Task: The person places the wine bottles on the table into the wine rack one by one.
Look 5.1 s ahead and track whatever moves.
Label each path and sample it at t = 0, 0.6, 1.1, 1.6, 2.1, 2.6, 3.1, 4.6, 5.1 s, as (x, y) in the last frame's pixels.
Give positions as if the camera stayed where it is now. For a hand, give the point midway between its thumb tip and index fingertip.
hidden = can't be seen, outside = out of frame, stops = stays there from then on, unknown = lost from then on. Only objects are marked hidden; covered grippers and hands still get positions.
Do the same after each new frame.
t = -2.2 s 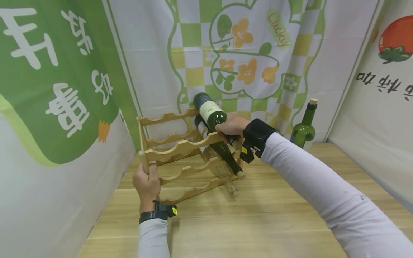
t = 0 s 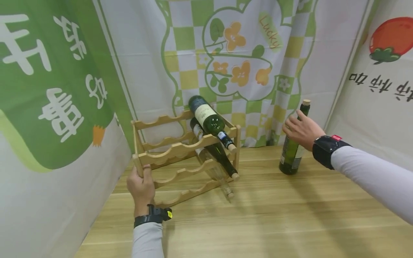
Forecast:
green wine bottle with cream and grey label: (294, 145) (290, 144) (289, 144) (295, 145) (300, 151) (306, 159) (303, 173) hidden (251, 218)
right hand: (284, 131) (283, 123) (289, 126) (300, 123) (318, 133) (332, 151) (331, 175) unknown

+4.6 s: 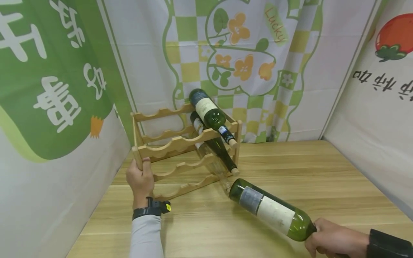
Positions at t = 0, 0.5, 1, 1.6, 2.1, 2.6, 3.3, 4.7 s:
green wine bottle with cream and grey label: hidden (250, 214) (227, 207) (210, 193) (196, 176) (191, 165) (189, 161) (189, 164)

